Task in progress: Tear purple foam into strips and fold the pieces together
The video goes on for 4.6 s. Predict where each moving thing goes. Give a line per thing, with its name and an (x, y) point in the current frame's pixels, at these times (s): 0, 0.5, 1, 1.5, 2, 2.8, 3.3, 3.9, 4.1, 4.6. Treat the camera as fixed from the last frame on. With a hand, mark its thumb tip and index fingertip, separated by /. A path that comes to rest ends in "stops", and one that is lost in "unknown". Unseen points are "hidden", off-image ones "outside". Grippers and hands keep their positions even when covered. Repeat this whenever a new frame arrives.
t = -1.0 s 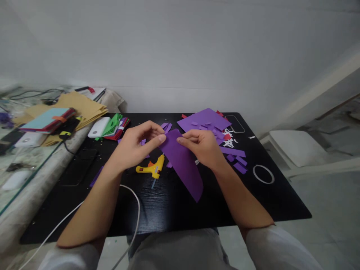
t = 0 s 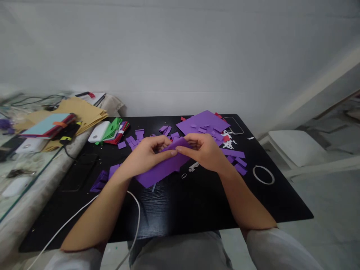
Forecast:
long purple foam strip: (163, 165) (163, 165) (161, 169) (162, 173) (161, 174) (167, 169) (170, 167) (174, 178) (173, 166) (185, 167)
left hand: (178, 151)/(173, 152) (175, 143)/(171, 145) (173, 143)/(170, 145) (174, 148)/(168, 151) (175, 149)/(167, 152) (164, 135)/(161, 145) (167, 135)/(165, 142) (181, 149)/(174, 157) (177, 149)/(173, 156) (162, 159)/(157, 165)
right hand: (175, 149)/(176, 147) (175, 146)/(179, 137) (178, 148)/(179, 139) (178, 153)/(180, 144) (179, 156)/(181, 145) (179, 142)/(181, 143) (182, 136)/(184, 138) (177, 142)/(177, 144) (188, 132)/(188, 135) (203, 149)/(206, 154)

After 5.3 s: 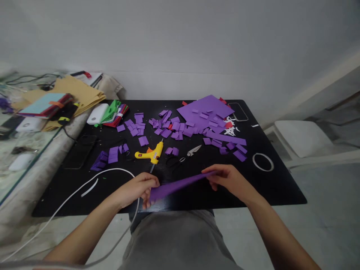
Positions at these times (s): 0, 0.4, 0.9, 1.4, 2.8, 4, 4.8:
long purple foam strip: (181, 184) (193, 180) (188, 175) stops
left hand: (160, 186)/(158, 190) (167, 178)/(179, 179) (156, 166)/(171, 158) (178, 183)/(184, 174) (176, 180)/(183, 171) (166, 197)/(172, 185) (167, 188)/(171, 180)
right hand: (206, 179)/(203, 175) (210, 172)/(223, 180) (204, 173)/(216, 183) (192, 173)/(186, 169) (194, 196)/(199, 173) (197, 196)/(205, 173) (205, 182)/(199, 178)

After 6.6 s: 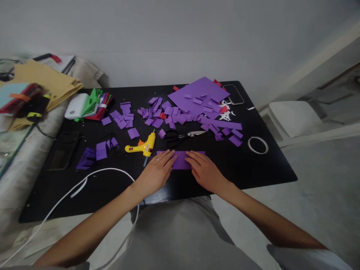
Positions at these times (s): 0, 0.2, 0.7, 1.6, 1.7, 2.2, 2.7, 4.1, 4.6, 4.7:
left hand: (171, 167)/(177, 157) (172, 167)/(178, 156) (182, 169)/(179, 152) (178, 172)/(170, 156) (178, 173)/(170, 156) (176, 172)/(170, 156) (173, 173)/(164, 156) (178, 158)/(173, 159) (181, 151)/(175, 157) (177, 152)/(171, 159)
right hand: (192, 166)/(184, 159) (191, 167)/(182, 158) (203, 165)/(196, 157) (208, 161)/(198, 153) (201, 162)/(190, 155) (192, 162)/(187, 157) (203, 157)/(199, 153) (204, 147)/(207, 152) stops

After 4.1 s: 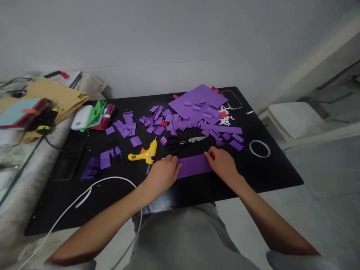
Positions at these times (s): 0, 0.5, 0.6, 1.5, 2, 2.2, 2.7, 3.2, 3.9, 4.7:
long purple foam strip: (187, 167) (188, 166) (188, 166) (179, 169) (186, 167) stops
left hand: (180, 165)/(175, 165) (183, 157)/(177, 164) (178, 158)/(173, 166) (167, 161)/(164, 169) (167, 161)/(164, 169) (167, 161)/(164, 170) (167, 161)/(164, 170) (169, 161)/(165, 171) (182, 157)/(178, 163) (167, 164)/(165, 173)
right hand: (205, 153)/(208, 157) (205, 153)/(208, 158) (205, 153)/(208, 158) (179, 158)/(182, 162) (208, 152)/(212, 158) (204, 151)/(207, 157) (188, 156)/(189, 160) (211, 150)/(213, 154) (189, 162)/(191, 163) (189, 162)/(191, 163)

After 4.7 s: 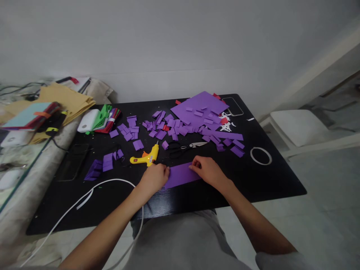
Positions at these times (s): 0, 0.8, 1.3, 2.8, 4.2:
left hand: (169, 168)/(166, 177) (165, 170)/(161, 178) (173, 179)/(177, 169) (162, 182)/(162, 172) (156, 171)/(151, 187)
right hand: (190, 167)/(192, 168) (191, 167)/(193, 168) (191, 167)/(193, 168) (191, 184)/(186, 173) (191, 184)/(186, 167)

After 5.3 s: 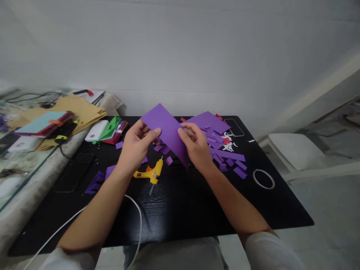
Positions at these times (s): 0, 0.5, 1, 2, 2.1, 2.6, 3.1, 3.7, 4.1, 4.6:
long purple foam strip: (168, 131) (173, 149) (174, 160) (169, 149) (169, 150) (170, 169) (187, 157) (181, 144) (164, 172) (183, 178)
left hand: (162, 128)/(158, 122) (170, 136)/(164, 130) (174, 145)/(170, 147) (163, 136)/(161, 139) (163, 137)/(161, 140) (166, 157)/(167, 161) (162, 145)/(161, 138) (165, 155)/(163, 157) (177, 147)/(180, 137) (183, 153)/(184, 136)
right hand: (178, 129)/(179, 127) (178, 136)/(179, 138) (173, 147)/(174, 148) (180, 147)/(177, 141) (178, 146)/(176, 144) (178, 157)/(176, 160) (187, 149)/(187, 152) (198, 129)/(206, 123) (184, 145)/(187, 141) (181, 141)/(184, 137)

